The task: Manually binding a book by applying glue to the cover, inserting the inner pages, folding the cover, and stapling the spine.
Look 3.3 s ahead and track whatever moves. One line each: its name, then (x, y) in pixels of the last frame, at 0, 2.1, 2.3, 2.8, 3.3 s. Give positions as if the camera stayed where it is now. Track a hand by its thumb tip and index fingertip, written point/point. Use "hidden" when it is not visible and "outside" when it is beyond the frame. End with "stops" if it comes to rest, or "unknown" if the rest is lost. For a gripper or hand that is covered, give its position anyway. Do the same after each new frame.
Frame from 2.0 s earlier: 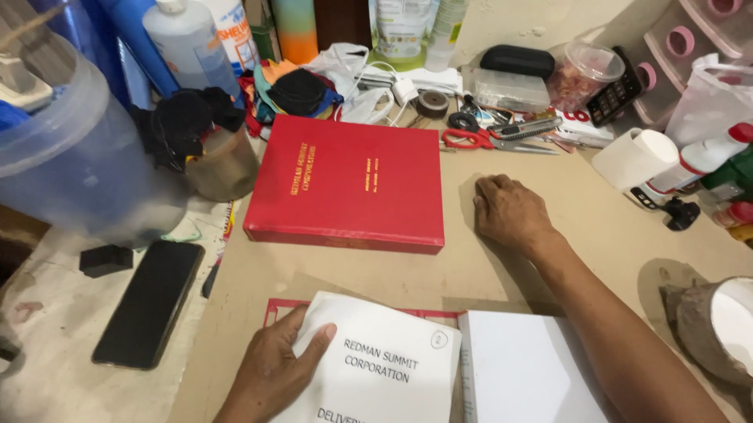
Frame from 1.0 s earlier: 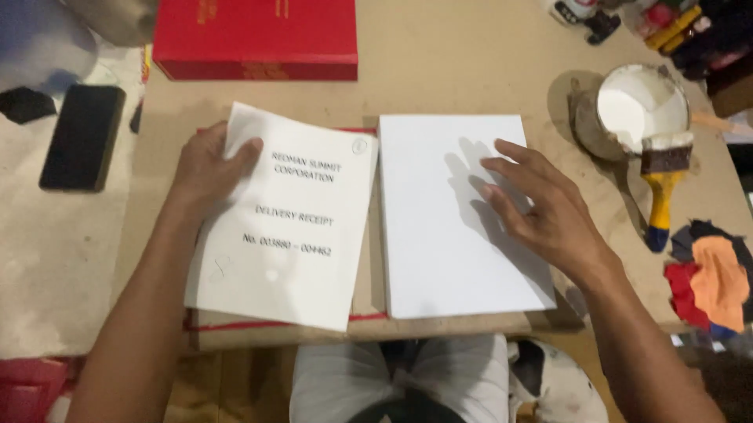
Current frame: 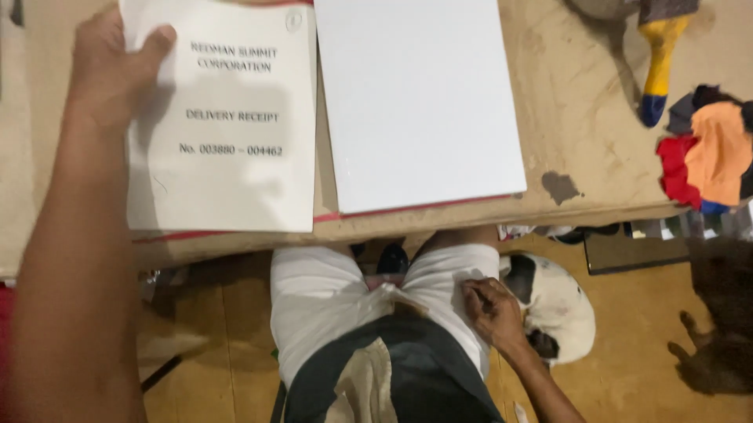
white delivery receipt title sheet No. 003880–004462: (221, 118) (252, 116) (253, 118) (245, 116) (255, 114)
left hand: (169, 27)/(167, 23) (169, 23)/(171, 14) (161, 21)/(171, 20) (155, 18)/(163, 16) (189, 38)/(163, 25)

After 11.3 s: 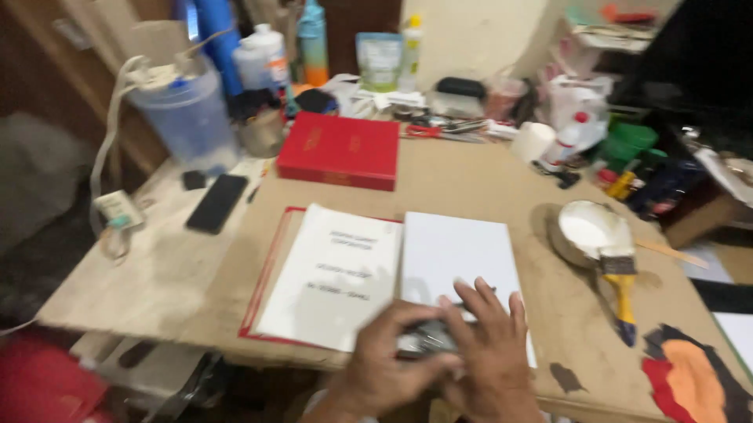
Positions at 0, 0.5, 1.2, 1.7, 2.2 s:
grey and black stapler: (433, 336) (501, 384) outside outside outside
left hand: (454, 360)/(435, 311) (325, 224)/(298, 209) (319, 240)/(300, 228) (320, 240)/(300, 218) (315, 210)/(311, 211)

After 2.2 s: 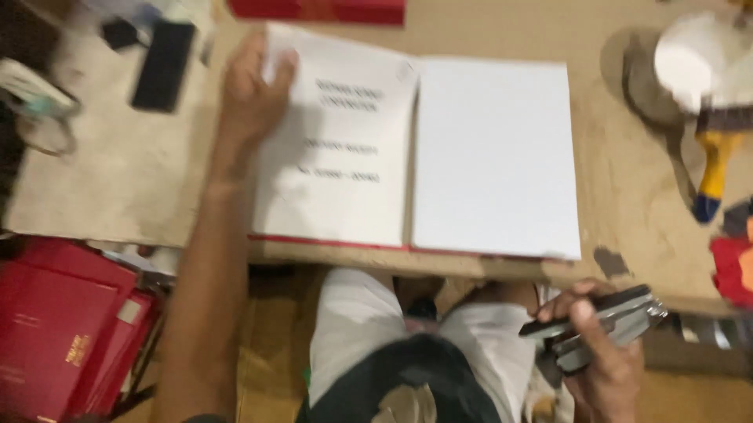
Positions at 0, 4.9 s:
white delivery receipt title sheet No. 003880–004462: (337, 147) (341, 166)
left hand: (290, 54)/(286, 57) (302, 119)/(265, 83)

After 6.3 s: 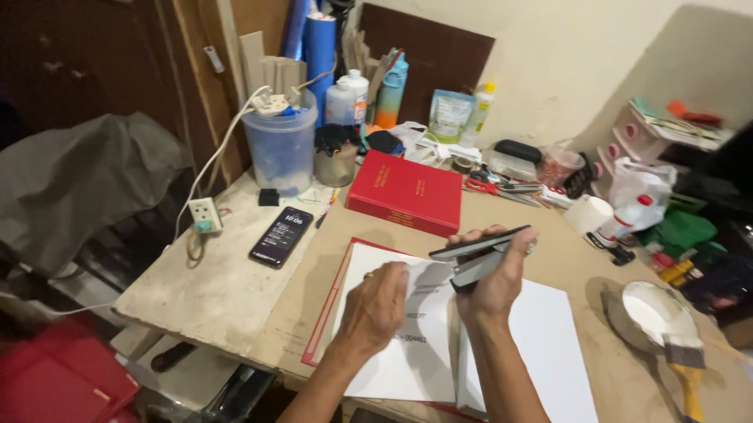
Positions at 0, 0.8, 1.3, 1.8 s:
white delivery receipt title sheet No. 003880–004462: (412, 335) (408, 350) stops
grey and black stapler: (482, 255) (448, 260) stops
left hand: (403, 276)/(406, 279) (406, 286)/(404, 291) (417, 291)/(407, 288) (421, 294)/(407, 295)
right hand: (535, 232)/(491, 235) (471, 233)/(446, 239) stops

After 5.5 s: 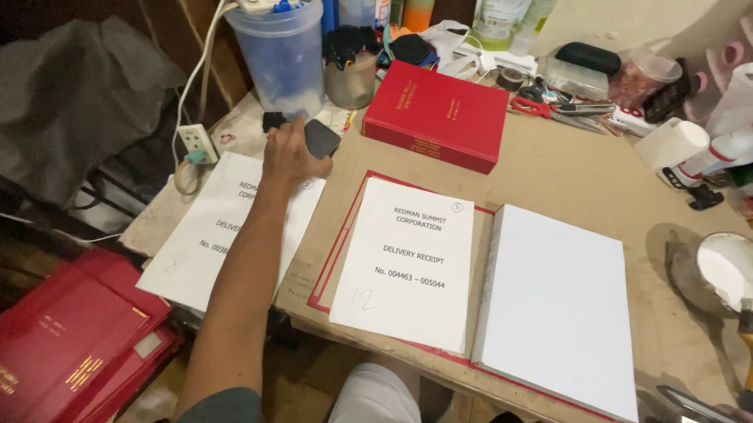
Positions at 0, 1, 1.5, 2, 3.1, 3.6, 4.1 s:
white delivery receipt title sheet No. 003880–004462: (224, 233) (224, 233) (237, 232) (231, 239) (247, 213) (255, 228) (255, 228)
black smartphone: (318, 139) (259, 187) (248, 215) stops
grey and black stapler: hidden (513, 140) (483, 64) (465, 69) stops
left hand: (327, 157)/(303, 118) (276, 208)/(252, 161) (205, 270)/(161, 250) (218, 297)/(202, 292) (227, 253)/(214, 257) (317, 291)/(306, 271) (382, 300)/(338, 254)

